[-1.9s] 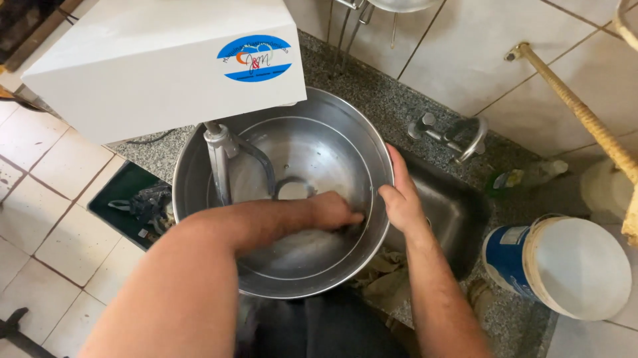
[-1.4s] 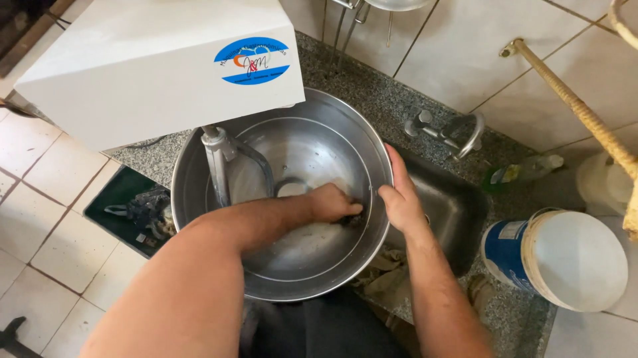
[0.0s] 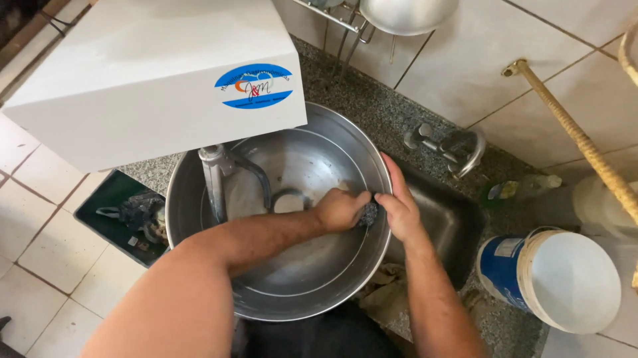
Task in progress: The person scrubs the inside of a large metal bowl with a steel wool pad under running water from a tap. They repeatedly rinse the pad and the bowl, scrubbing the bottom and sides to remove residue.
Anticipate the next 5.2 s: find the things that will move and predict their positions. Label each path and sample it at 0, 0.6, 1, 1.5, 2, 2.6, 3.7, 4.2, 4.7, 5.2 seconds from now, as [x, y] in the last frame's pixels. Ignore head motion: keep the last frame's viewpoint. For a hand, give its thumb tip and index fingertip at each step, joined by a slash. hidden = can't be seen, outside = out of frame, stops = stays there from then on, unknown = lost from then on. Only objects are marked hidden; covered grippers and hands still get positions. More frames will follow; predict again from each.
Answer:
steel wool scouring pad: [368, 213] [366, 205] [332, 277] [356, 230] [359, 238] [343, 262] [341, 152] [304, 255] [268, 232] [259, 178]
left hand: [362, 206]/[365, 195] [359, 199]/[364, 185] [335, 268]/[345, 262] [368, 224]/[351, 216] [359, 243]/[359, 238] [349, 259]/[365, 248] [340, 158]/[334, 151] [294, 259]/[293, 243] [206, 268]/[200, 266] [179, 265]/[168, 275]
right hand: [376, 200]/[380, 157] [376, 195]/[377, 152] [378, 203]/[382, 159] [377, 213]/[385, 167] [376, 215]/[384, 170] [374, 216]/[383, 169] [378, 214]/[389, 178] [345, 256]/[354, 229] [273, 237]/[264, 218] [255, 184]/[263, 175]

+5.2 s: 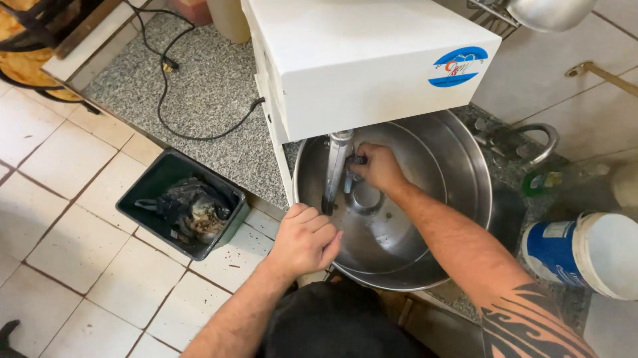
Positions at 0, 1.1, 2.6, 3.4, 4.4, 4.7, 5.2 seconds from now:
steel wool scouring pad: [355, 162] [355, 161] [358, 163] [367, 126] [364, 159] [363, 169] [321, 201]
left hand: [341, 233]/[323, 243] [359, 251]/[344, 262] [361, 254]/[346, 267] [356, 248]/[339, 260] [351, 249]/[336, 256] [355, 253]/[339, 262] [359, 259]/[342, 268]
right hand: [351, 168]/[359, 159] [349, 155]/[363, 150] [354, 152]/[370, 157] [365, 127]/[369, 113] [361, 156]/[355, 173] [369, 152]/[360, 166] [323, 208]/[327, 196]

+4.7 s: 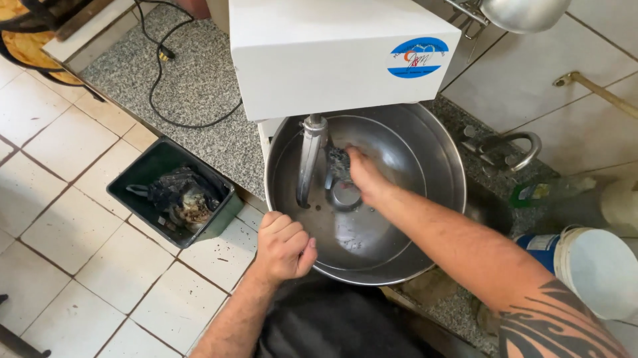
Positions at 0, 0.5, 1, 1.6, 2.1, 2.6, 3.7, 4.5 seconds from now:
steel wool scouring pad: [340, 162] [296, 191] hidden hidden hidden hidden [338, 131] [331, 161]
left hand: [316, 240]/[302, 250] [319, 246]/[304, 255] [304, 241]/[290, 247] [310, 249]/[295, 255] [317, 251]/[303, 259] [325, 257]/[311, 264] [311, 244]/[295, 250] [319, 275]/[291, 251]
right hand: [345, 144]/[338, 159] [297, 197]/[304, 187] [298, 168]/[292, 155] [296, 190]/[288, 187] [290, 188]/[289, 182] [301, 202]/[292, 203] [322, 127]/[321, 122] [327, 158]/[329, 151]

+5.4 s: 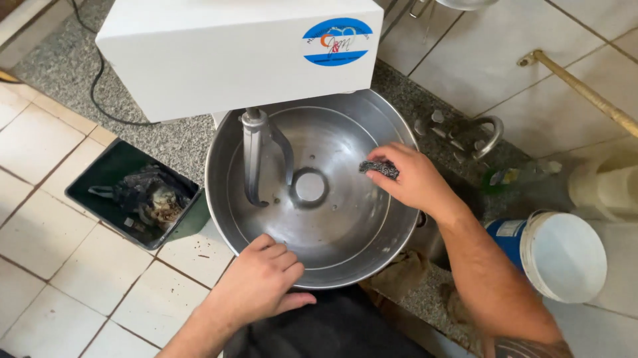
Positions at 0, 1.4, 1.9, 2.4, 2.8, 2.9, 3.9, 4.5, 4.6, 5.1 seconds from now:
steel wool scouring pad: [379, 168] hidden hidden hidden hidden hidden [309, 172] [309, 180] [310, 188] [311, 191]
left hand: [319, 300]/[284, 280] [266, 281]/[235, 248] [269, 281]/[236, 246] [270, 285]/[236, 249] [268, 284]/[236, 250] [270, 286]/[237, 251] [271, 285]/[237, 250] [273, 289]/[241, 255] [274, 283]/[246, 253] [274, 287]/[247, 256]
right hand: [371, 173]/[368, 160] [299, 168]/[291, 167] [316, 171]/[311, 171] [321, 174]/[318, 172] [294, 164]/[306, 168] [291, 168]/[297, 171] [302, 186]/[302, 182] [305, 189]/[307, 184] [306, 195]/[306, 188] [308, 200]/[309, 194]

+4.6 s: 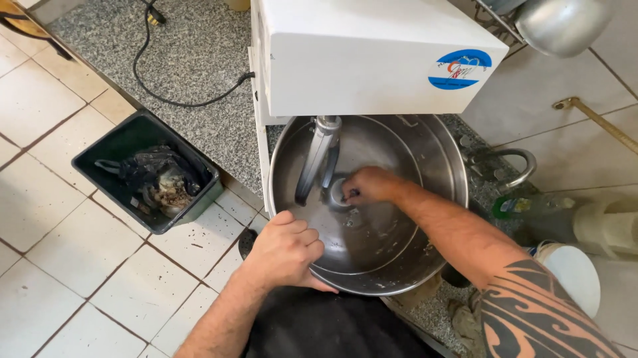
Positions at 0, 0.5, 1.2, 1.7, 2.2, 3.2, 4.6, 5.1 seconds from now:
steel wool scouring pad: [352, 194] [352, 197] [365, 196] [365, 170] [359, 175] [358, 218] [374, 197] [357, 207]
left hand: [341, 287]/[311, 254] [340, 290]/[311, 257] [351, 296]/[311, 261] [338, 294]/[314, 265] [348, 290]/[314, 265] [358, 291]/[322, 273] [354, 292]/[318, 273] [352, 291]/[318, 273]
right hand: [347, 201]/[347, 194] [348, 205]/[349, 200] [363, 204]/[363, 199] [361, 175]/[356, 170] [359, 177]/[359, 178] [358, 210]/[359, 212] [373, 204]/[373, 202] [362, 215]/[361, 215]

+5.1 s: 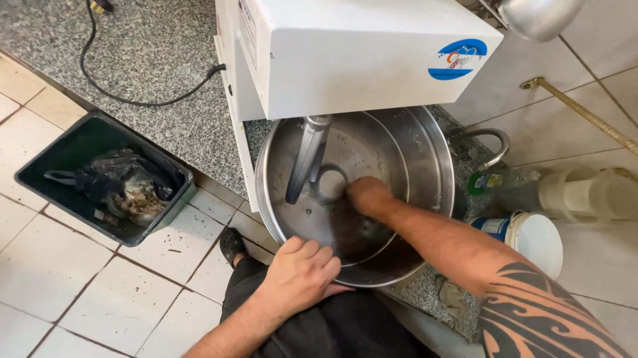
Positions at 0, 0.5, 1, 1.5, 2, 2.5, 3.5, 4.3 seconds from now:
steel wool scouring pad: [346, 197] [330, 209] [313, 207] [361, 221] [402, 183] [425, 197] [416, 141] [424, 176]
left hand: [358, 286]/[323, 273] [358, 285]/[323, 273] [360, 284]/[324, 273] [372, 278]/[358, 252] [404, 185]/[396, 163] [430, 181]/[427, 176] [419, 143]/[410, 145] [422, 166]/[418, 165]
right hand: [352, 205]/[351, 205] [337, 216]/[337, 212] [328, 215]/[318, 209] [348, 208]/[346, 202] [454, 189]/[472, 165] [449, 179]/[453, 156] [452, 195]/[455, 165] [457, 199]/[460, 168]

